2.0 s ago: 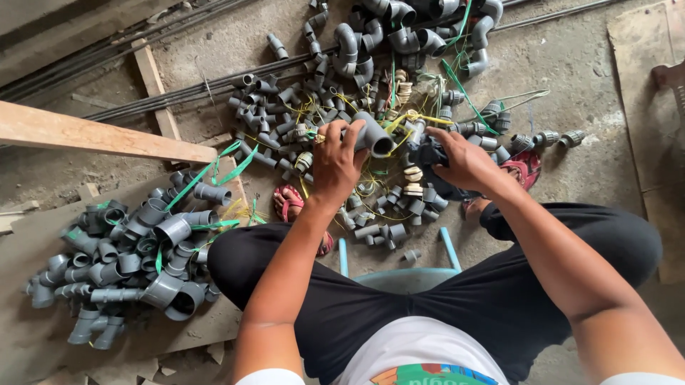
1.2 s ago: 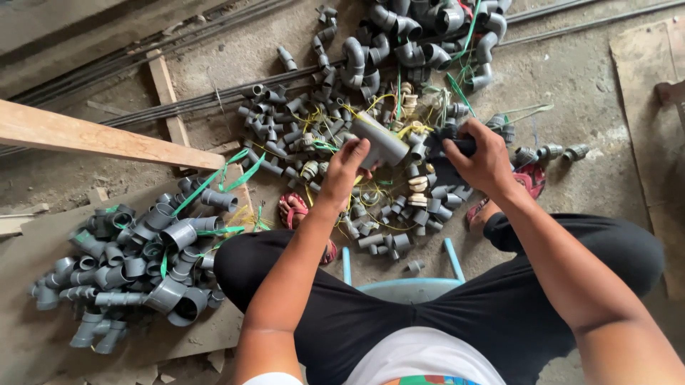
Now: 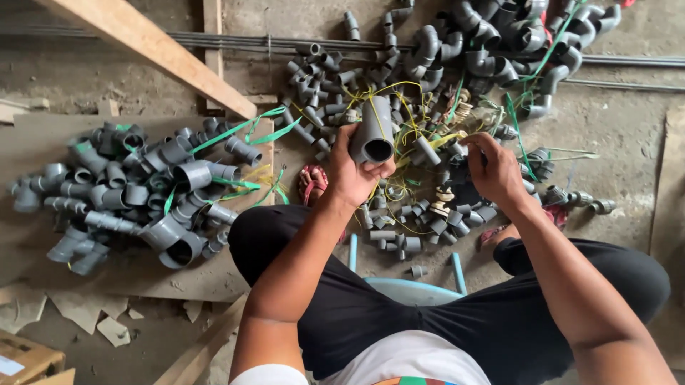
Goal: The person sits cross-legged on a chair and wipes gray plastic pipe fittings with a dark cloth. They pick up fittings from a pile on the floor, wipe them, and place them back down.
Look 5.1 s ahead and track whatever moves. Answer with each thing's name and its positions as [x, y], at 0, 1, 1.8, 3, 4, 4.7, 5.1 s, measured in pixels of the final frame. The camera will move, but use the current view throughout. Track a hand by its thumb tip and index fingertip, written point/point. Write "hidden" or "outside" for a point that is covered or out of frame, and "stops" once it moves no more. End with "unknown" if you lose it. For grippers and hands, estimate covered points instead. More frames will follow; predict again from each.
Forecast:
dark cloth: [467, 176] [487, 173] [556, 179] hidden [497, 165] [452, 149] [459, 150]
gray plastic tee fitting: [374, 133] [419, 146] hidden hidden hidden hidden hidden
gray plastic tee fitting: [426, 151] [426, 151] [426, 151] [429, 154] [469, 163] [445, 162] [470, 174]
left hand: [356, 119]/[372, 151] [415, 154]/[396, 146] [399, 197]/[388, 183] [416, 170]/[399, 145] [460, 175]/[446, 153] [449, 161]/[434, 149] [465, 168]/[455, 144]
right hand: [472, 146]/[461, 145] [490, 157]/[492, 151] [565, 150]/[564, 148] [519, 211]/[525, 207] [487, 157]/[505, 128] [465, 158]/[477, 139] [470, 150]/[460, 158]

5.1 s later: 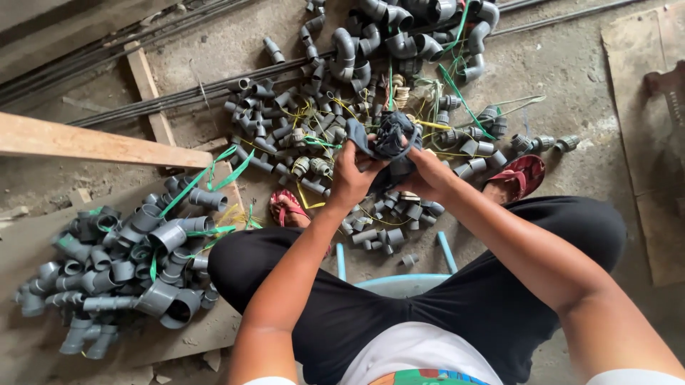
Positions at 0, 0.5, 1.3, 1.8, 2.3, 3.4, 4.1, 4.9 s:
dark cloth: [387, 139] [402, 129] [416, 101] [399, 128] [404, 120] [392, 137] [401, 127] [415, 135]
gray plastic tee fitting: [390, 164] [407, 160] [400, 150] [409, 165] [405, 158] [400, 163] [395, 166] [387, 151]
left hand: [391, 157]/[375, 137] [392, 161]/[378, 154] [388, 161]/[373, 147] [386, 161]/[375, 156] [376, 147]/[382, 133] [370, 142]/[384, 149] [395, 172]/[374, 149] [378, 167]/[368, 146]
right hand: [395, 137]/[394, 145] [399, 133]/[393, 144] [413, 126]/[415, 118] [398, 133]/[399, 135] [407, 135]/[407, 122] [384, 151]/[394, 151] [408, 135]/[418, 135] [431, 153]/[421, 131]

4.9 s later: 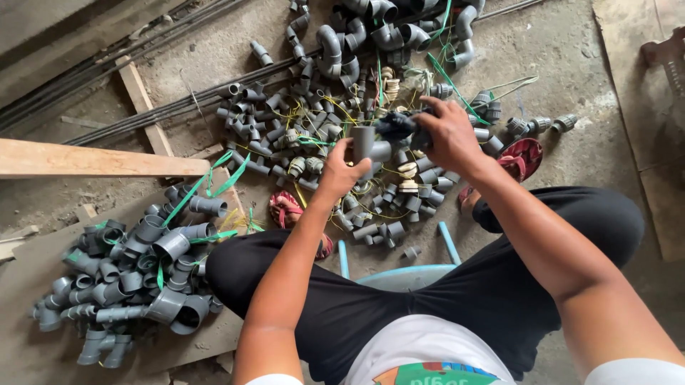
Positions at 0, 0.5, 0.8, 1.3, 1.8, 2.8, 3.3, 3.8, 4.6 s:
dark cloth: [405, 128] [407, 143] [405, 156] [381, 118] [371, 124] [402, 140] [402, 140] [413, 145] [418, 149]
gray plastic tee fitting: [367, 147] [388, 161] [380, 157] [371, 151] [352, 141] [365, 141] [367, 143] [380, 144] [392, 158]
left hand: [370, 163]/[359, 143] [379, 183]/[380, 152] [377, 180]/[371, 145] [366, 139]/[356, 135] [345, 136]/[338, 131] [376, 152]/[355, 136] [369, 153]/[354, 137] [366, 146]/[355, 123] [391, 176]/[377, 145]
right hand: [423, 145]/[411, 123] [421, 161]/[402, 140] [417, 171]/[401, 146] [398, 154]/[387, 116] [394, 161]/[378, 134] [387, 155]/[396, 135] [394, 152]/[398, 136] [401, 142]/[400, 126] [406, 145]/[404, 134]

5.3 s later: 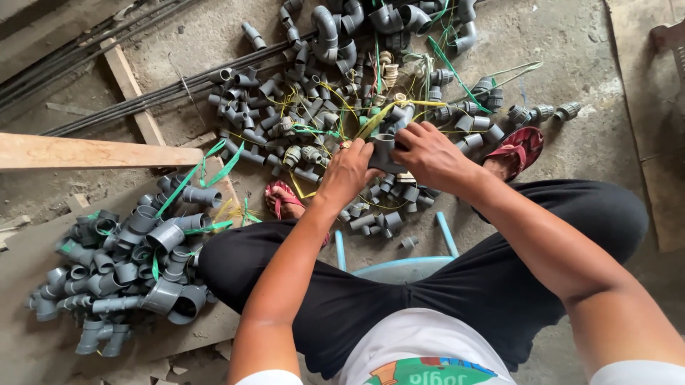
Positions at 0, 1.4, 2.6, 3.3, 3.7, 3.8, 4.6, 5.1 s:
dark cloth: [405, 148] [433, 124] [384, 156] [425, 108] [380, 152] [374, 158] [380, 166] [383, 163]
gray plastic tee fitting: [385, 155] [362, 129] [375, 121] [363, 127] [364, 129] [358, 133] [369, 139] [370, 132]
left hand: [380, 174]/[371, 148] [341, 139]/[377, 148] [366, 128]/[373, 148] [366, 133]/[349, 145] [360, 131]/[355, 149] [358, 131]/[355, 149] [367, 145]/[358, 158] [367, 146]/[357, 151]
right hand: [397, 156]/[400, 157] [428, 123]/[440, 100] [382, 158]/[395, 163] [414, 100]/[421, 115] [388, 142]/[370, 115] [380, 157]/[365, 123] [390, 173]/[380, 133] [385, 169]/[378, 123]

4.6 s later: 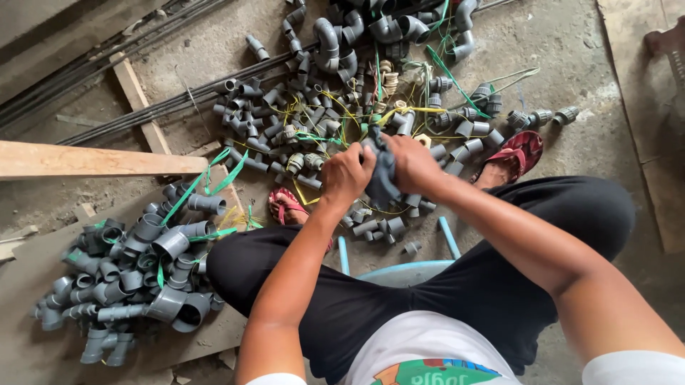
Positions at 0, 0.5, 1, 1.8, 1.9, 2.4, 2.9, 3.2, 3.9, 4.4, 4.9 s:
dark cloth: [382, 171] [385, 168] [411, 145] [418, 139] [417, 137] [422, 135] [422, 126] [421, 131] [422, 136] [437, 118] [443, 120]
gray plastic tee fitting: [370, 144] [372, 138] [378, 143] [382, 145] [381, 140] [379, 140] [368, 143] [371, 154] [384, 144] [358, 137] [345, 134]
left hand: [369, 151]/[360, 163] [369, 151]/[359, 157] [379, 153]/[363, 127] [383, 164]/[372, 118] [378, 160]/[368, 116] [384, 159]/[366, 122] [363, 139]/[364, 140] [354, 138]/[362, 159] [377, 157]/[374, 129] [340, 132]/[354, 149] [325, 126]/[344, 151]
right hand: [392, 178]/[381, 139] [387, 174]/[380, 129] [400, 158]/[396, 126] [420, 123]/[408, 117] [421, 119]/[408, 116] [441, 112]/[416, 119] [423, 129]/[418, 148] [396, 146]/[419, 151] [405, 115]/[406, 123] [418, 119]/[427, 130] [443, 116]/[452, 84]

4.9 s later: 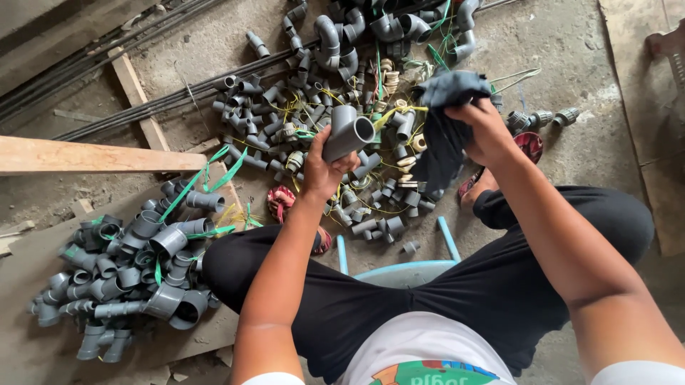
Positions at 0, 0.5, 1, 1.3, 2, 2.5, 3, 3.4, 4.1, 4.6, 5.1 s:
dark cloth: [445, 120] [407, 127] [384, 153] [390, 156] [417, 159] [399, 126] [400, 137] [410, 125] [411, 163] [420, 176] [419, 173]
gray plastic tee fitting: [347, 134] [373, 144] [369, 144] [363, 141] [384, 146] [351, 131] [354, 131] [376, 139] [362, 152] [366, 146] [369, 142]
left hand: [326, 126]/[345, 151] [357, 133]/[370, 137] [354, 135]/[364, 139] [347, 131]/[358, 140] [367, 137]/[383, 148] [334, 129]/[357, 138] [332, 122]/[359, 135] [355, 135]/[364, 147] [347, 134]/[351, 156] [353, 140]/[351, 146] [361, 140]/[358, 145]
right hand: [445, 116]/[454, 84] [401, 121]/[423, 89] [385, 170]/[388, 144] [413, 125]/[409, 125] [415, 116]/[409, 120] [406, 136]/[406, 116] [420, 117]/[414, 125] [405, 123]/[414, 137] [408, 171]/[419, 166] [401, 167]/[404, 163] [402, 165]/[402, 158]

